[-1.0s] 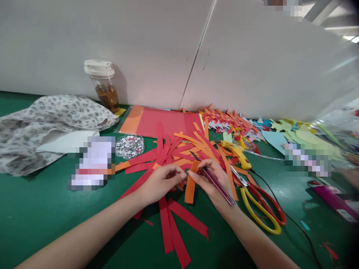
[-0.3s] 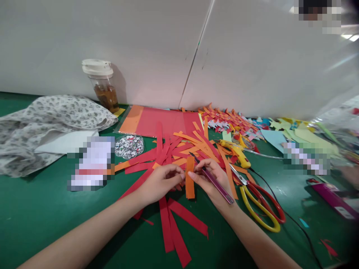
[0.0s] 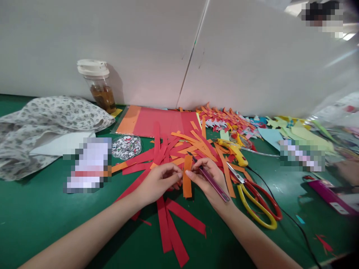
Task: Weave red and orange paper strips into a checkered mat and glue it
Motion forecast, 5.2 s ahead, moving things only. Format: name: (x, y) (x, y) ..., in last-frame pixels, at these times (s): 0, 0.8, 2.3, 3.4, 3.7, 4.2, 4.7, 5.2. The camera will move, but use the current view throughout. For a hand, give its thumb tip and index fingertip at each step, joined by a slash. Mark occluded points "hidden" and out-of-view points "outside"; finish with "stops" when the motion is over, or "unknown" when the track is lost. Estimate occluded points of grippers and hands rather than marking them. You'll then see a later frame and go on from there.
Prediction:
orange paper strip: (187, 176) (189, 178) (191, 170) (190, 166) stops
left hand: (183, 174)/(183, 178) (188, 179)/(182, 181) (190, 184)/(183, 183) (186, 179)/(182, 180) stops

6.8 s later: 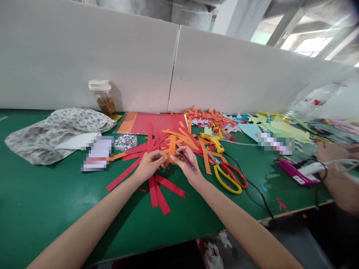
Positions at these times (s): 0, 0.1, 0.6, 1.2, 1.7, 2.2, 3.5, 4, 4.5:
purple metal craft tool: (188, 161) (188, 161) (192, 158) (192, 157) (188, 159) (187, 160) (188, 148) (195, 145) (187, 146)
orange paper strip: (172, 149) (172, 149) (177, 144) (178, 154) (176, 156) (176, 157) (176, 160) stops
left hand: (169, 157)/(167, 160) (169, 156)/(167, 160) (170, 157)/(167, 161) (171, 167)/(169, 169) (166, 175)/(170, 173) (168, 177)/(173, 174) (169, 180)/(173, 173) (170, 179)/(173, 172) (170, 176)/(169, 172)
right hand: (171, 157)/(178, 152) (171, 156)/(178, 152) (176, 153)/(182, 150) (177, 153)/(184, 149) (177, 158)/(180, 152) (177, 157)/(180, 152) (173, 154)/(179, 160) (177, 148)/(180, 153) (174, 152)/(179, 158)

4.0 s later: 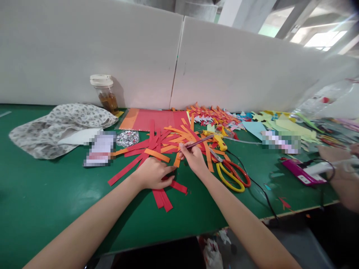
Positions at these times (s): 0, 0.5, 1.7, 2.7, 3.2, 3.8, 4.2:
purple metal craft tool: (198, 142) (190, 143) (187, 143) stops
right hand: (180, 145)/(182, 150) (177, 149)/(181, 155) (174, 150)/(179, 156) (176, 148)/(180, 154) (176, 147)/(181, 152) (174, 150)/(179, 156) (173, 151)/(178, 156)

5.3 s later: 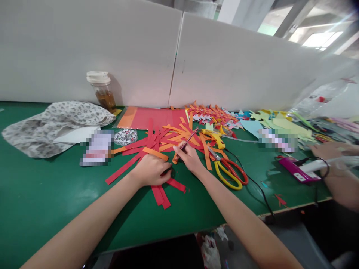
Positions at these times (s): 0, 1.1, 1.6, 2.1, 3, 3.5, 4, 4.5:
purple metal craft tool: (188, 140) (202, 147) (184, 151) (186, 155) (188, 158) (191, 155) (188, 158) (194, 152)
orange paper strip: (177, 155) (178, 153) (177, 153) (175, 151) (172, 145) (176, 143) (172, 145) (185, 143)
left hand: (169, 170)/(169, 169) (167, 164)/(168, 163) (169, 168)/(171, 166) (169, 165)/(169, 164) (165, 158)/(166, 158) (165, 157)/(165, 158) (165, 159)/(166, 160) (163, 163)/(162, 165)
right hand: (174, 147)/(179, 152) (187, 139)/(184, 140) (179, 148)/(185, 145) (173, 154)/(182, 147) (169, 156)/(180, 149) (174, 151)/(185, 147) (170, 154)/(182, 149) (178, 148)/(189, 146)

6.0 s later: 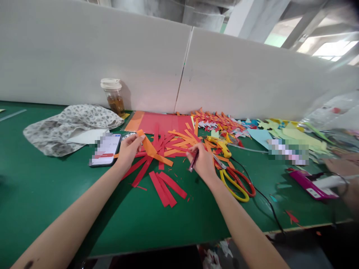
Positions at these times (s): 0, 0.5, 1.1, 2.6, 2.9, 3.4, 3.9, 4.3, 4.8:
purple metal craft tool: (194, 159) (204, 157) (203, 160) (200, 164) (196, 171) (192, 170) (195, 166) (195, 169) (197, 165)
orange paper strip: (148, 144) (142, 142) hidden hidden hidden hidden (166, 151) stops
orange paper strip: hidden hidden (199, 168) (173, 150) (169, 154) (170, 156) (170, 164) (171, 166) (175, 164)
left hand: (145, 137)/(140, 144) (141, 135)/(136, 145) (168, 158)/(169, 163) (177, 166)/(176, 158) (173, 159)/(173, 166) (174, 161)/(172, 167) (176, 166)/(169, 169) (177, 171)/(166, 171) (177, 173)/(171, 174)
right hand: (189, 154)/(192, 152) (210, 153)/(208, 150) (191, 149)/(201, 152) (176, 161)/(187, 159) (171, 170)/(182, 164) (170, 171)/(180, 162) (175, 160)/(186, 156) (173, 164)/(183, 159) (177, 160)/(188, 155)

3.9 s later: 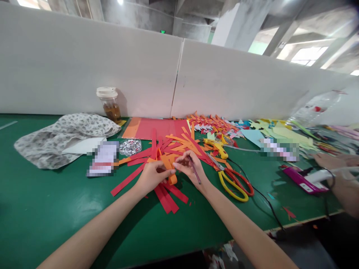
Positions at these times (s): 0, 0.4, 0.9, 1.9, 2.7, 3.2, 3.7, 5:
purple metal craft tool: (195, 170) (195, 173) (196, 168) (204, 162) (206, 160) (206, 161) (208, 160) (204, 162)
orange paper strip: (169, 169) (171, 171) (175, 168) (178, 165) (175, 158) stops
left hand: (176, 171)/(169, 174) (177, 176)/(167, 177) (177, 178)/(171, 179) (173, 173)/(174, 173) (166, 159)/(161, 157) (165, 159)/(163, 157) (165, 160)/(164, 157) (167, 162)/(163, 158)
right hand: (175, 165)/(185, 160) (173, 169)/(183, 163) (176, 165)/(187, 159) (187, 154)/(195, 153) (189, 154)/(197, 152) (188, 154)/(198, 151) (191, 153)/(199, 151) (186, 155)/(194, 151)

